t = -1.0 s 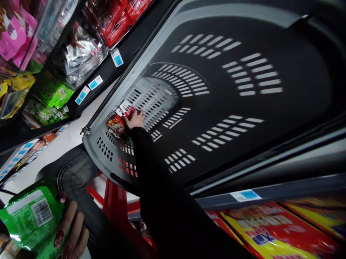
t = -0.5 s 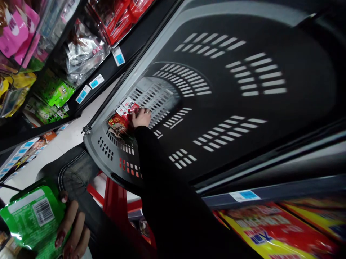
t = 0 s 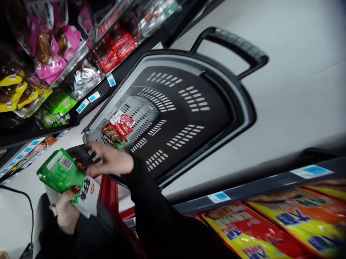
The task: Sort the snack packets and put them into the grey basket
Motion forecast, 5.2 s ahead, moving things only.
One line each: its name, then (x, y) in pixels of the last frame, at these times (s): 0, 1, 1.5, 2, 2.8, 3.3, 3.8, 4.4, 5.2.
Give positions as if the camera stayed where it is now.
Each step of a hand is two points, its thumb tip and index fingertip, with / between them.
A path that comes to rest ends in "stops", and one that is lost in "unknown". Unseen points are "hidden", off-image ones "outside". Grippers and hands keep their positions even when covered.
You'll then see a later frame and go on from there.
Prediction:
green and white snack packets: (68, 180) (131, 111) (130, 114) (127, 118) stops
right hand: (87, 164)/(84, 147) (131, 120)/(138, 113) (133, 113)/(142, 110) (89, 187)/(88, 188) outside unknown

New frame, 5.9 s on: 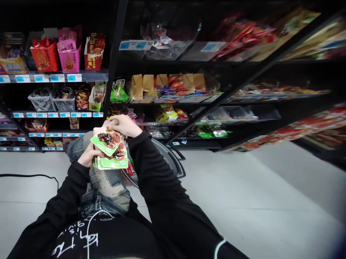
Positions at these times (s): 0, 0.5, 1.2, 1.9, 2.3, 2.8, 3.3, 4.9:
stack of beige and green snack packets: (110, 150) (114, 142) (112, 146) (109, 145) (114, 144) (115, 145) (115, 142) hidden
beige and green snack packet: (106, 140) (131, 121) (120, 142) (116, 145) (128, 147) (127, 159) hidden hidden
grey shopping basket: (159, 162) (159, 162) (159, 162) (159, 162) (159, 162) (159, 162) (150, 156) (165, 158)
left hand: (107, 154)/(107, 139) (112, 141)/(110, 132) (115, 145)/(112, 136) (114, 142)/(111, 138) (115, 146)/(111, 138) stops
right hand: (108, 127)/(106, 123) (141, 115)/(142, 116) (119, 132)/(126, 128) (122, 137)/(126, 133) (130, 137)/(130, 134) (138, 140)/(140, 141) (130, 176)/(134, 174) unknown

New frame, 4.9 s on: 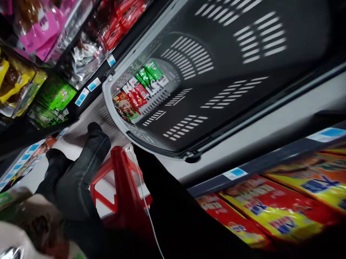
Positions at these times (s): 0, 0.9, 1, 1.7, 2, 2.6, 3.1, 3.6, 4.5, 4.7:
beige and green snack packet: hidden hidden (162, 194) hidden outside hidden hidden hidden hidden hidden

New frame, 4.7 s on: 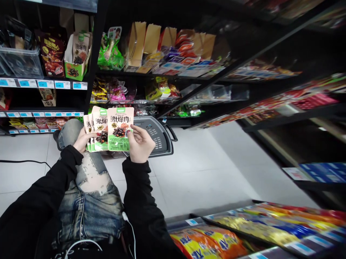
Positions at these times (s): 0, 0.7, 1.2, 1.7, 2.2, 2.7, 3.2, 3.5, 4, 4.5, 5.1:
stack of beige and green snack packets: (97, 130) (101, 129) (99, 129) (97, 127) (98, 128) (98, 128) (99, 128) (97, 127) (96, 128) (93, 123) (95, 126)
beige and green snack packet: (121, 129) (130, 128) (127, 128) (122, 125) (121, 124) hidden hidden hidden hidden hidden hidden
left hand: (100, 134)/(97, 125) (98, 134)/(96, 125) (94, 135)/(93, 129) (92, 133)/(93, 126) (91, 133)/(92, 127) (93, 132)/(94, 125) (93, 128)/(93, 123) (92, 129)/(93, 123) (95, 132)/(94, 125) (94, 132)/(93, 123) (90, 131)/(91, 123)
right hand: (129, 130)/(130, 126) (137, 130)/(142, 127) (133, 130)/(137, 128) (126, 128)/(130, 126) (121, 128)/(123, 126) (102, 131)/(109, 124) (104, 130)/(115, 125) (110, 127)/(118, 122) (105, 128)/(106, 121) (90, 135)/(99, 122) (145, 124)/(131, 117)

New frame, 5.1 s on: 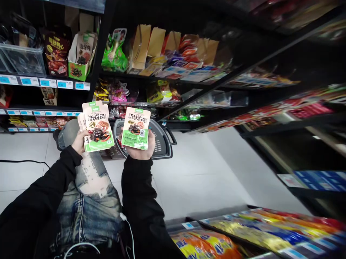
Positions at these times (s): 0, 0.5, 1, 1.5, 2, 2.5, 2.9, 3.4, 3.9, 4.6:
stack of beige and green snack packets: (97, 127) (97, 127) (98, 129) (100, 131) (103, 134) (96, 132) (97, 130) (96, 130) (97, 133) (102, 138)
beige and green snack packet: (136, 128) (136, 128) (124, 130) hidden hidden hidden hidden hidden hidden hidden
beige and green snack packet: hidden hidden hidden hidden hidden (119, 132) (147, 138) (137, 135) (119, 133) hidden
left hand: (92, 132)/(92, 124) (92, 132)/(93, 123) (92, 135)/(95, 126) (94, 138)/(95, 129) (97, 139)/(98, 124) (96, 134)/(96, 125) (93, 131)/(96, 125) (92, 131)/(96, 127) (92, 132)/(97, 128) (96, 139)/(98, 132)
right hand: (148, 127)/(134, 120) (151, 127)/(135, 121) (134, 130)/(127, 125) unknown

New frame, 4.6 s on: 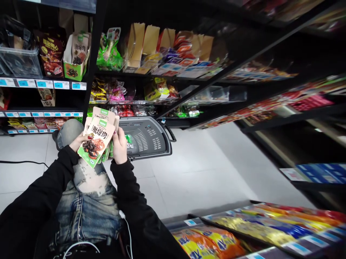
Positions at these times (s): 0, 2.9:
stack of beige and green snack packets: (98, 137) (93, 131)
left hand: (93, 138)/(95, 131) (89, 131)/(89, 128)
right hand: (114, 130)/(111, 129) (120, 122)/(111, 124)

